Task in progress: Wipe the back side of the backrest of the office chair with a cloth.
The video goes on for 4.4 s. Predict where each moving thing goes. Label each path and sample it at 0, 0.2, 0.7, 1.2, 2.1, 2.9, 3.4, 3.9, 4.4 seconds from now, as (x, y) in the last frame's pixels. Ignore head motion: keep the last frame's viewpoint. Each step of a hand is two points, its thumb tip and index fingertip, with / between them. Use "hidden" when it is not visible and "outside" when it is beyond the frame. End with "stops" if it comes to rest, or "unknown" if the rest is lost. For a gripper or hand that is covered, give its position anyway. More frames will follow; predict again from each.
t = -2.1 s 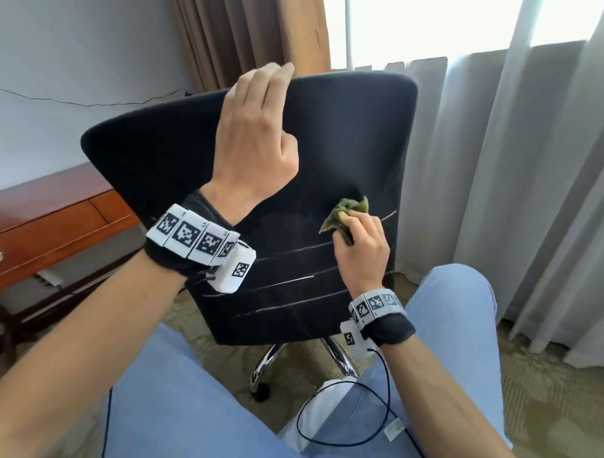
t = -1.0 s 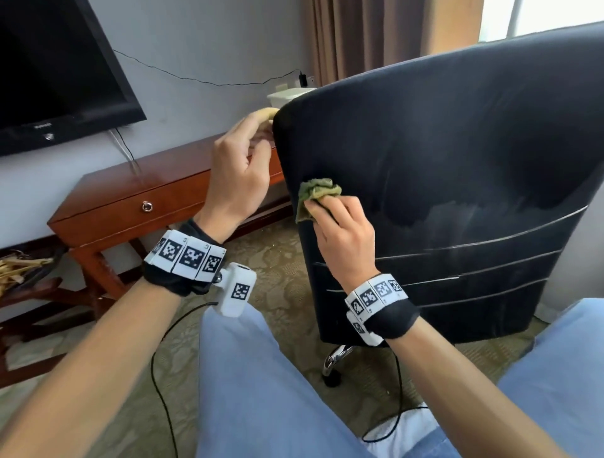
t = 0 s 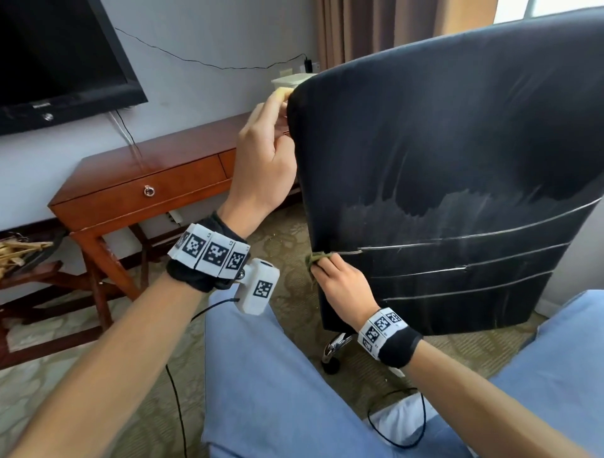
green cloth: (316, 262) (327, 217) (324, 258) (357, 177) (356, 192) (355, 148) (360, 219) (356, 269) (362, 181)
black office chair: (444, 179) (443, 177) (437, 175) (430, 179) (425, 175) (425, 172) (420, 174) (417, 175) (410, 172)
left hand: (281, 130)/(291, 93) (276, 153)/(287, 119) (280, 170)/(285, 137) (290, 196)/(294, 171) (290, 197)/(287, 169) (302, 190)/(279, 149) (313, 208)/(275, 148) (329, 218)/(313, 151) (321, 208)/(305, 141)
right hand: (323, 277)/(317, 266) (335, 229)/(327, 218) (330, 274)/(323, 261) (369, 189)/(358, 177) (365, 202)/(357, 196) (368, 165)/(356, 154) (370, 229)/(362, 219) (365, 285)/(358, 273) (370, 192)/(360, 184)

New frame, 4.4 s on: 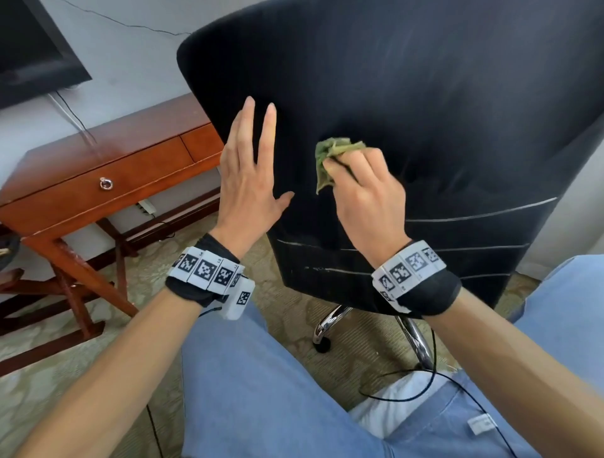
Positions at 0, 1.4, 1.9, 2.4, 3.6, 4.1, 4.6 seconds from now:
green cloth: (334, 158) (331, 240) (367, 234) (396, 165) (431, 147) (403, 217) (389, 235)
black office chair: (389, 144) (400, 147) (410, 143) (409, 145) (428, 144) stops
left hand: (292, 192)/(262, 114) (297, 147)/(220, 88) (316, 86)/(265, 11) (324, 89)/(266, 11) (386, 83)/outside (405, 63)/outside (396, 63)/outside
right hand: (344, 170)/(333, 162) (341, 249)/(332, 235) (373, 246)/(370, 238) (402, 181)/(395, 174) (440, 162)/(431, 162) (409, 225)/(404, 225) (393, 242)/(389, 243)

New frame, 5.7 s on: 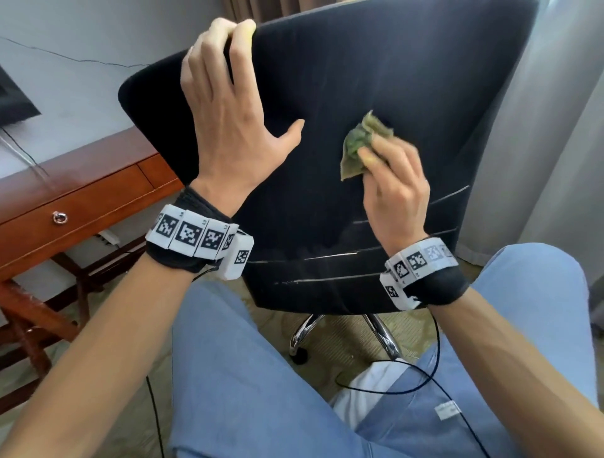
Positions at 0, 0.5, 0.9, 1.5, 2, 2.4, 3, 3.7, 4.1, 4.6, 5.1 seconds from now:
green cloth: (363, 144) (383, 119) (298, 121) (337, 141) (328, 214) (459, 158) (428, 138) (460, 177) (415, 192) (361, 224) (500, 155)
black office chair: (332, 159) (330, 158) (328, 162) (326, 159) (334, 157) (335, 154) (336, 155) (339, 156) (338, 159) (343, 156) (356, 155)
left hand: (299, 111)/(239, 37) (294, 112)/(238, 37) (248, 101)/(239, 35) (246, 94)/(236, 41) (272, 92)/(253, 38) (278, 90)/(256, 34) (287, 85)/(260, 36) (300, 76)/(265, 30) (292, 75)/(260, 29) (304, 75)/(267, 26) (344, 76)/(321, 14)
right hand: (376, 157)/(366, 153) (407, 126)/(393, 115) (321, 126)/(308, 123) (359, 149)/(349, 142) (337, 225)/(334, 216) (448, 177)/(452, 168) (423, 159)/(425, 148) (450, 192)/(455, 184) (423, 198)/(425, 194) (365, 230)/(367, 227) (499, 166)/(503, 152)

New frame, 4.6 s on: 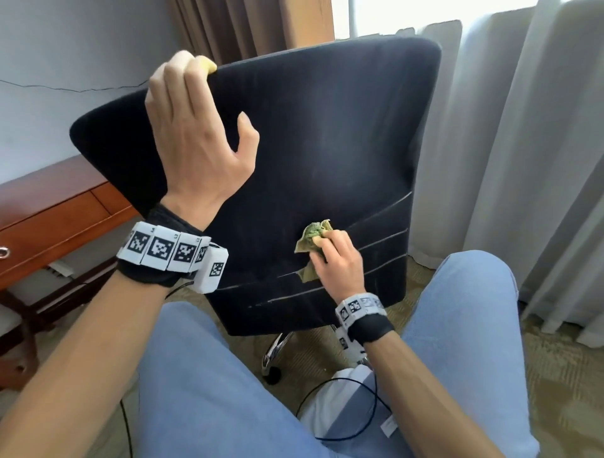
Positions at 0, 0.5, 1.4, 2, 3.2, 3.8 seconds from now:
green cloth: (313, 240) (427, 173) (353, 208) (344, 236) (253, 213) (216, 244)
black office chair: (283, 182) (293, 181) (294, 180) (303, 179) (282, 185) (279, 185)
left hand: (240, 114)/(203, 72) (274, 115)/(250, 64) (269, 111)/(243, 64) (292, 115)/(263, 64) (134, 204)/(123, 187) (153, 217)/(138, 192)
right hand: (317, 246)/(319, 243) (427, 183)/(429, 170) (357, 216)/(356, 214) (336, 245)/(340, 248) (260, 221)/(254, 213) (219, 249)/(215, 248)

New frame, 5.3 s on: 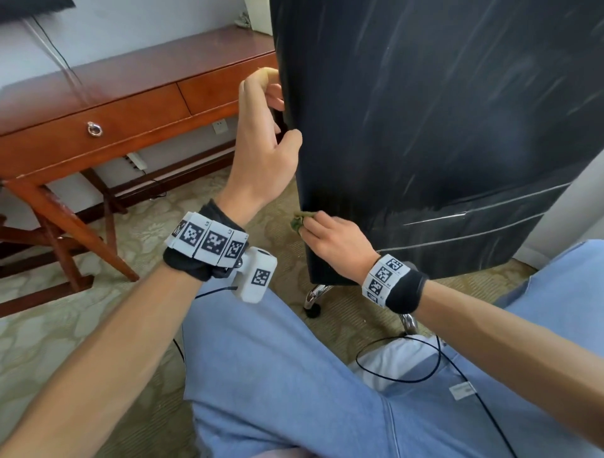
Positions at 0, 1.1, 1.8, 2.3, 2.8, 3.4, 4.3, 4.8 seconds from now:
green cloth: (300, 222) (323, 276) (314, 262) (327, 230) (328, 174) (334, 266) (354, 191) (346, 263)
black office chair: (434, 104) (419, 107) (416, 109) (424, 104) (422, 104) (419, 103) (418, 102) (413, 104)
left hand: (298, 126)/(280, 81) (285, 207)/(292, 183) (272, 197)/(290, 181) (278, 190)/(292, 173) (297, 183)/(290, 169) (297, 183)/(287, 172) (312, 181)/(291, 163) (309, 177)/(274, 148)
right hand: (316, 238)/(309, 235) (339, 286)/(328, 284) (331, 273)/(319, 267) (340, 242)/(332, 236) (336, 188)/(333, 177) (351, 276)/(342, 271) (365, 199)/(358, 193) (359, 276)/(348, 270)

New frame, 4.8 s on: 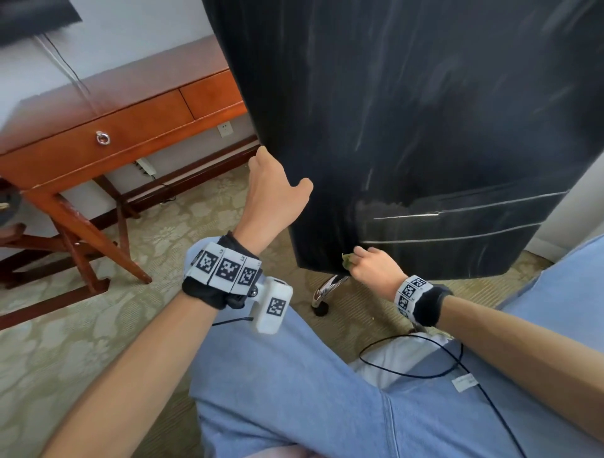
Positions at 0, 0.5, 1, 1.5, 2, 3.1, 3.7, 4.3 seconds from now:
green cloth: (348, 261) (331, 219) (346, 204) (334, 220) (343, 263) (353, 216) (362, 261) (369, 245)
black office chair: (404, 98) (398, 97) (396, 95) (395, 97) (396, 104) (402, 100) (406, 97) (419, 96)
left hand: (304, 177)/(269, 149) (287, 168)/(241, 140) (296, 164)/(257, 131) (295, 168)/(265, 135) (299, 172)/(269, 138) (306, 180)/(261, 136) (312, 167)/(251, 118) (358, 174)/(333, 110)
right hand: (361, 273)/(350, 268) (347, 225)/(327, 199) (367, 221)/(357, 200) (352, 230)/(343, 222) (361, 270)/(358, 272) (368, 222)/(362, 216) (379, 269)/(378, 270) (381, 263)/(374, 254)

